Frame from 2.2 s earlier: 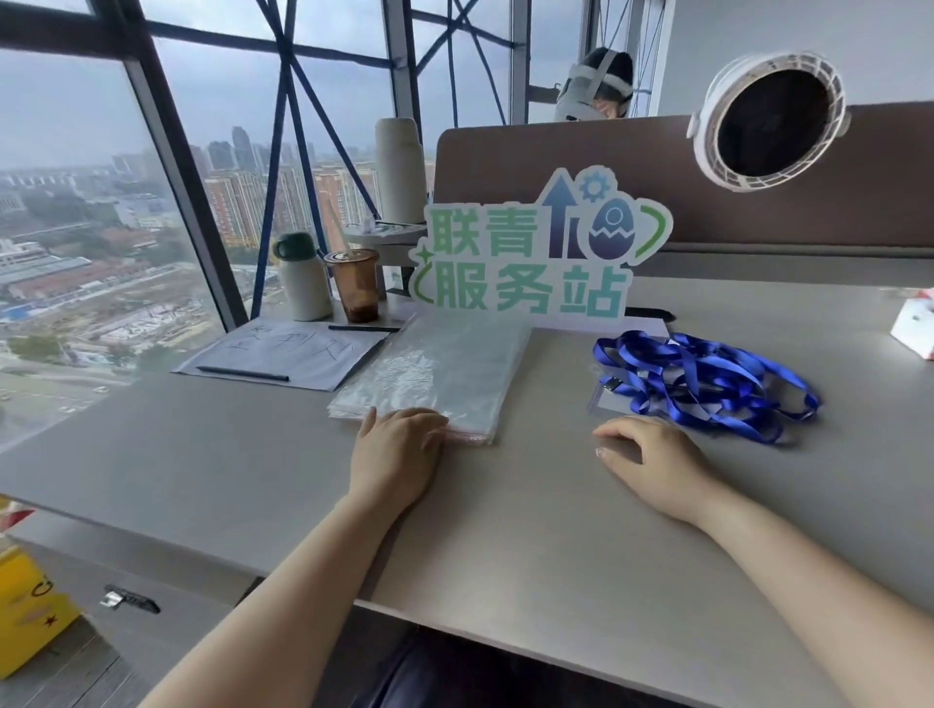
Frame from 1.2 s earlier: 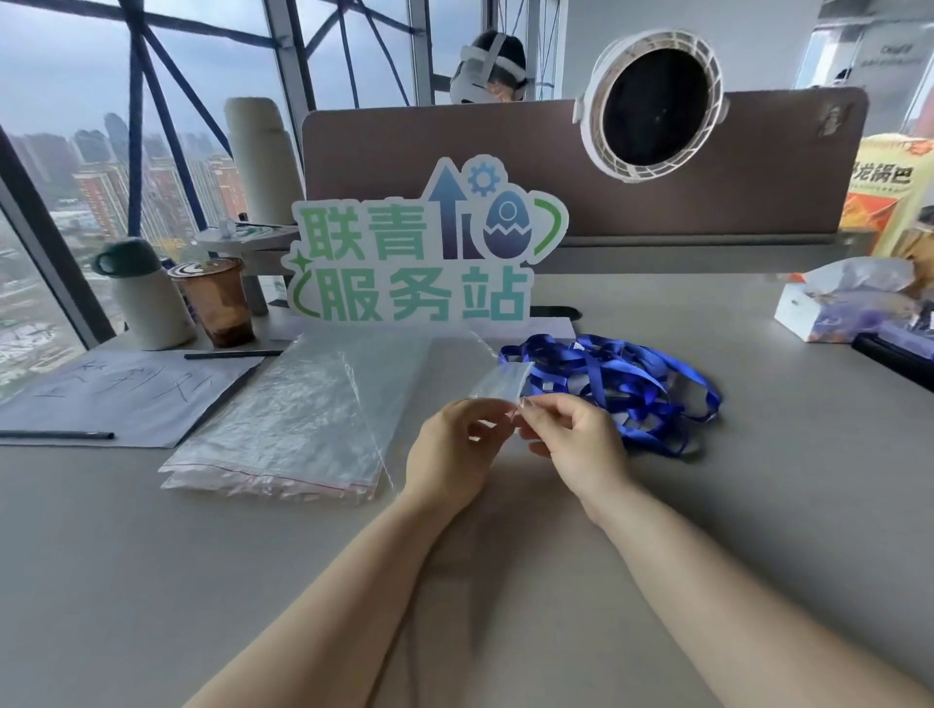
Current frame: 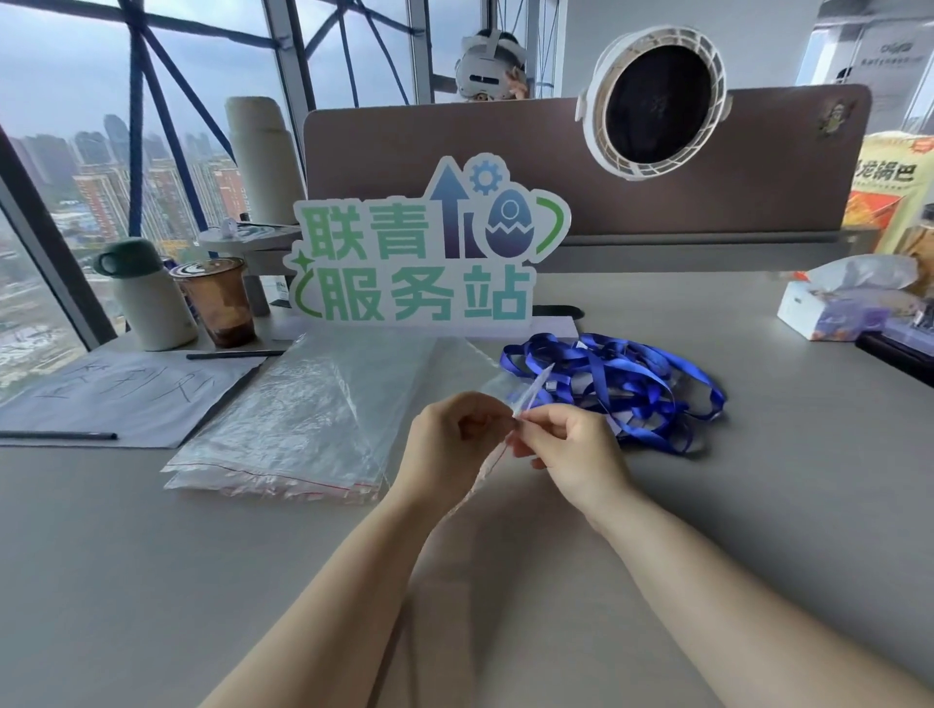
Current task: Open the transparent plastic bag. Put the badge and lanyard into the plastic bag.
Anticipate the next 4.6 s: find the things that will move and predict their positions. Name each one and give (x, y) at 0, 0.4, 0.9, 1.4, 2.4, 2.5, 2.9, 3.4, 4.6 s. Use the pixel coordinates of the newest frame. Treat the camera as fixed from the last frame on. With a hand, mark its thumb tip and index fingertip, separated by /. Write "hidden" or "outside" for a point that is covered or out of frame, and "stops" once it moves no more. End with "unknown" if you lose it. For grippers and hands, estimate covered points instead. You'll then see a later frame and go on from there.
transparent zip bag: (445, 394) (454, 397) (446, 380) (449, 372) (440, 381) stops
badge with blue lanyard: hidden hidden hidden (542, 412) (530, 440) (529, 442) (520, 438) (509, 440) (540, 418)
left hand: (507, 427)/(513, 422) (502, 428)/(509, 435) (391, 374)/(404, 370) (408, 367)/(424, 347) (557, 484)/(504, 449) (547, 474)/(498, 442) (543, 467)/(484, 442) (519, 490)/(464, 408) (516, 417)/(503, 385)
right hand: (515, 419)/(507, 425) (515, 418)/(511, 421) (535, 417)/(532, 424) (557, 429)/(551, 411) (537, 430)/(531, 422) (557, 420)/(562, 428) (542, 413)/(540, 385) (553, 388)/(555, 390) (571, 424)/(583, 406)

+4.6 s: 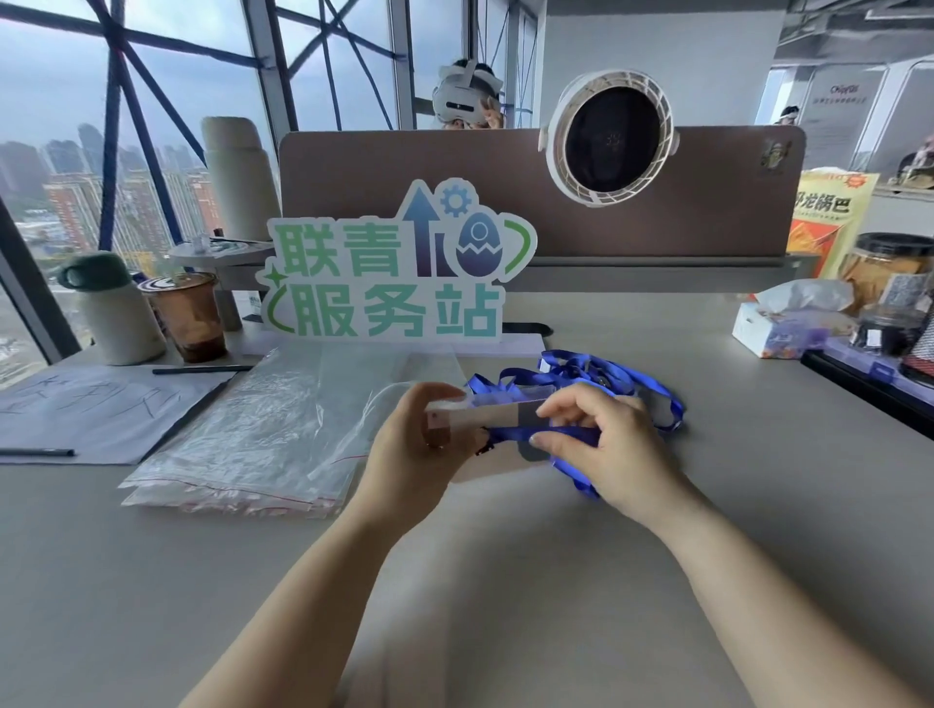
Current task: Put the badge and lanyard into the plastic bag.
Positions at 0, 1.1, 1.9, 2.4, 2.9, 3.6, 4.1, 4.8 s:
transparent zip bag: (394, 401) (394, 401) (394, 401) (394, 401) (394, 401) (394, 401) (391, 398) (425, 397)
badge with blue lanyard: (499, 431) (472, 406) (497, 422) (487, 422) (510, 456) (517, 467) (522, 467) (505, 452)
left hand: (477, 431)/(464, 399) (443, 405)/(426, 394) (466, 420)/(459, 380) (455, 417)/(439, 381) (488, 443)/(477, 382) (385, 418)/(365, 376) (444, 419)/(451, 413) (476, 420)/(491, 423)
right hand: (529, 436)/(539, 419) (506, 456)/(511, 454) (553, 414)/(543, 410) (505, 455)/(530, 452) (514, 446)/(541, 419) (526, 430)/(520, 416) (516, 417)/(515, 422) (518, 404)/(519, 405)

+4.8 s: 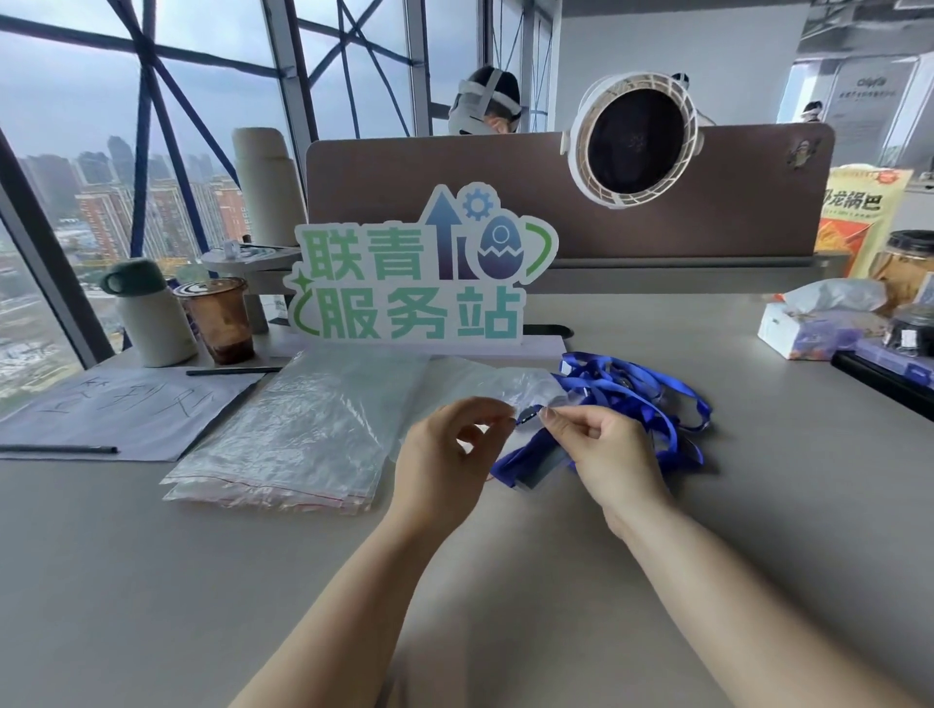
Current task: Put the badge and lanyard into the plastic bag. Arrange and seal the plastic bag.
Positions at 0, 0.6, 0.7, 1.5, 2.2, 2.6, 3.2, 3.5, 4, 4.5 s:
transparent zip bag: (474, 394) (490, 401) (489, 400) (496, 406) (485, 431) (477, 427) (496, 319) (522, 310) (525, 312) (562, 304)
badge with blue lanyard: (531, 453) (510, 464) (512, 461) (514, 452) (497, 444) (487, 450) (496, 373) (514, 388) (509, 395) (558, 338)
left hand: (503, 420)/(519, 424) (492, 416)/(505, 413) (491, 416)/(505, 413) (492, 420)/(507, 419) (494, 439)/(480, 415) (464, 499)/(446, 463) (395, 206)/(402, 212) (388, 174)/(401, 179) (412, 190)/(426, 196) (433, 314)/(450, 306)
right hand: (543, 405)/(544, 406) (520, 448)/(519, 418) (522, 444)/(529, 410) (516, 441)/(518, 447) (556, 445)/(544, 421) (561, 426)/(550, 416) (609, 223)/(598, 231) (628, 178)/(619, 179) (634, 193)/(632, 187) (676, 286)/(679, 286)

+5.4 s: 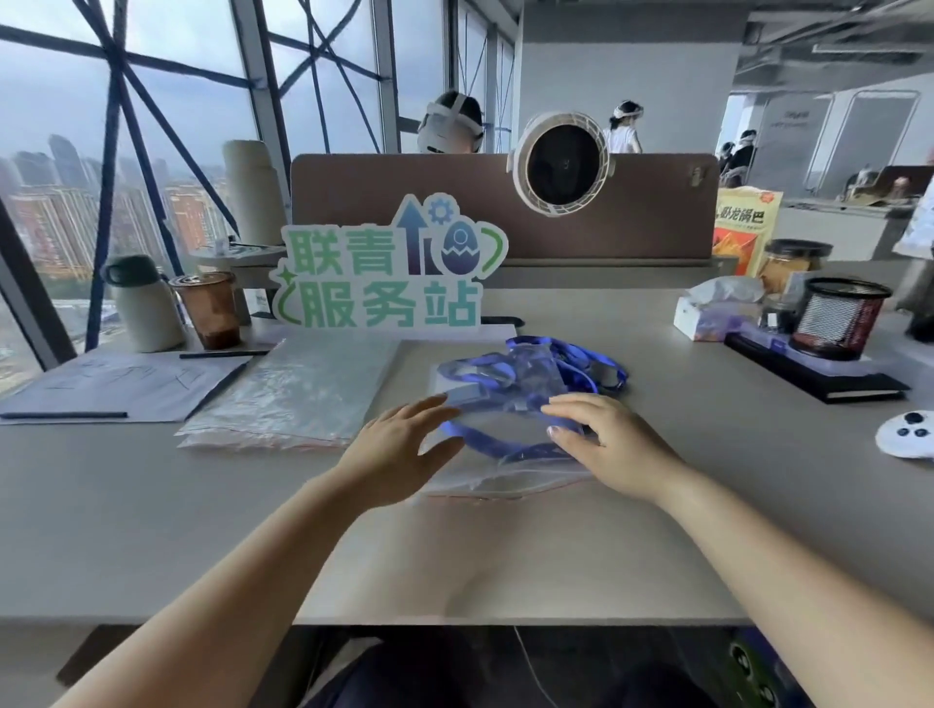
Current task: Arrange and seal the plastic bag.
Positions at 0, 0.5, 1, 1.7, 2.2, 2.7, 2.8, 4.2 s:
transparent zip bag: (504, 426) (496, 433) (503, 451) (502, 456) (492, 426) stops
left hand: (463, 434)/(463, 406) (477, 388)/(471, 365) (485, 393)/(482, 369) (480, 382)/(476, 362) (478, 396)/(485, 373) (482, 453)/(481, 414) (482, 442)/(479, 421) (498, 537)/(500, 493)
right hand: (549, 426)/(539, 403) (509, 365)/(518, 370) (500, 390)/(507, 368) (499, 382)/(498, 362) (509, 392)/(497, 369) (513, 448)/(506, 411) (517, 438)/(506, 405) (536, 511)/(518, 495)

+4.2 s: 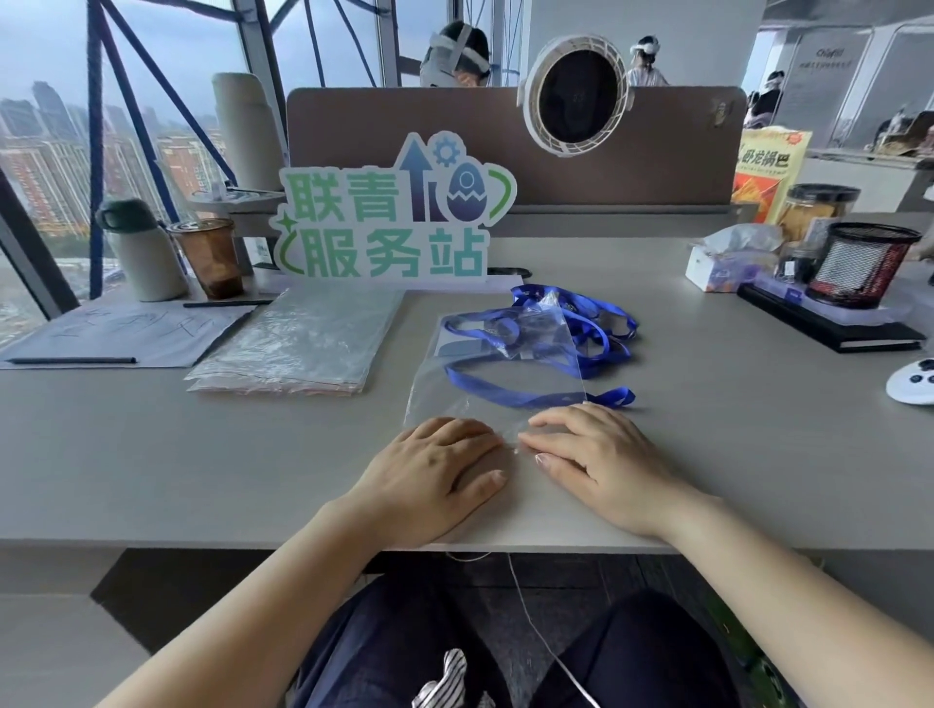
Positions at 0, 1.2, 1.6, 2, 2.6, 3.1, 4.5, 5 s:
transparent zip bag: (499, 377) (502, 383) (501, 385) (499, 383) (500, 379) (511, 387) (511, 350) (511, 342)
left hand: (504, 474)/(506, 435) (481, 477)/(476, 434) (431, 457)/(437, 436) (428, 466)/(430, 432) (487, 477)/(495, 428) (484, 496)/(481, 454) (486, 401)/(472, 367) (440, 334)/(439, 341)
right hand: (542, 451)/(524, 438) (576, 454)/(555, 447) (581, 453)/(558, 440) (589, 444)/(577, 447) (564, 445)/(542, 428) (601, 453)/(598, 452) (560, 380)/(556, 351) (576, 318)/(574, 327)

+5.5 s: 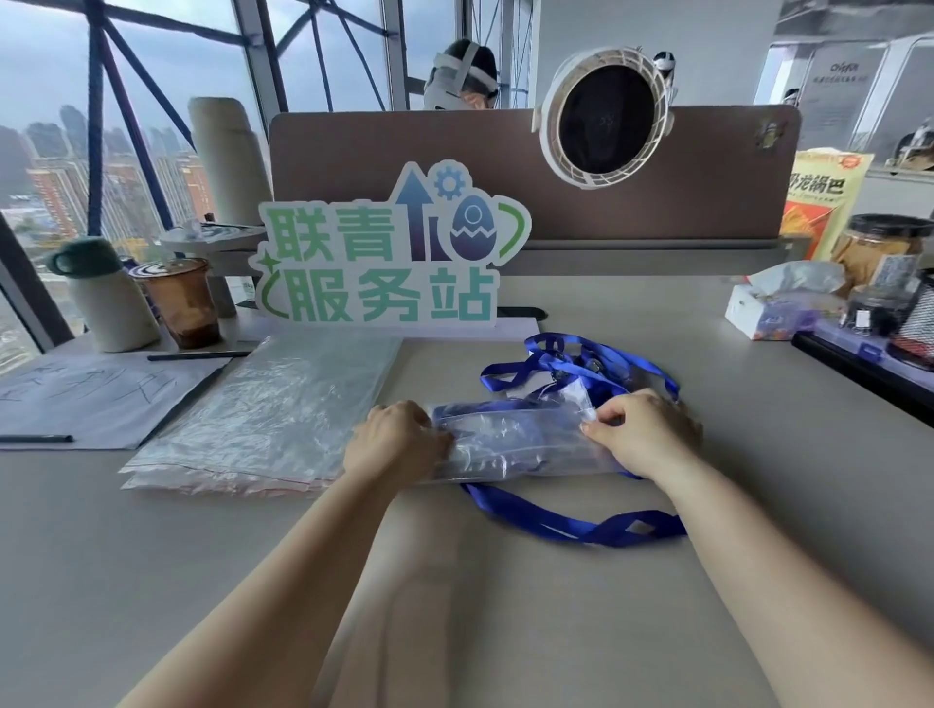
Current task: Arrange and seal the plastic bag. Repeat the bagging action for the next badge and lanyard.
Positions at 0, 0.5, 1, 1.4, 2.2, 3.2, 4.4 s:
transparent zip bag: (518, 438) (530, 436) (538, 419) (380, 463) (64, 598) outside (103, 556)
badge with blue lanyard: (504, 435) (515, 439) (522, 424) (345, 468) (31, 600) outside (82, 546)
transparent zip bag: (274, 413) (274, 413) (274, 413) (274, 413) (274, 413) (270, 417) (491, 410)
left hand: (449, 430)/(426, 426) (454, 427)/(428, 423) (446, 407)/(448, 416) (286, 429)/(259, 410) outside (87, 548)/(103, 483) (523, 447)/(525, 447)
right hand: (581, 417)/(591, 417) (587, 402)/(593, 402) (606, 387)/(604, 386) (469, 433)/(484, 429) (149, 519)/(212, 516) (305, 423)/(301, 431) (561, 416)/(574, 446)

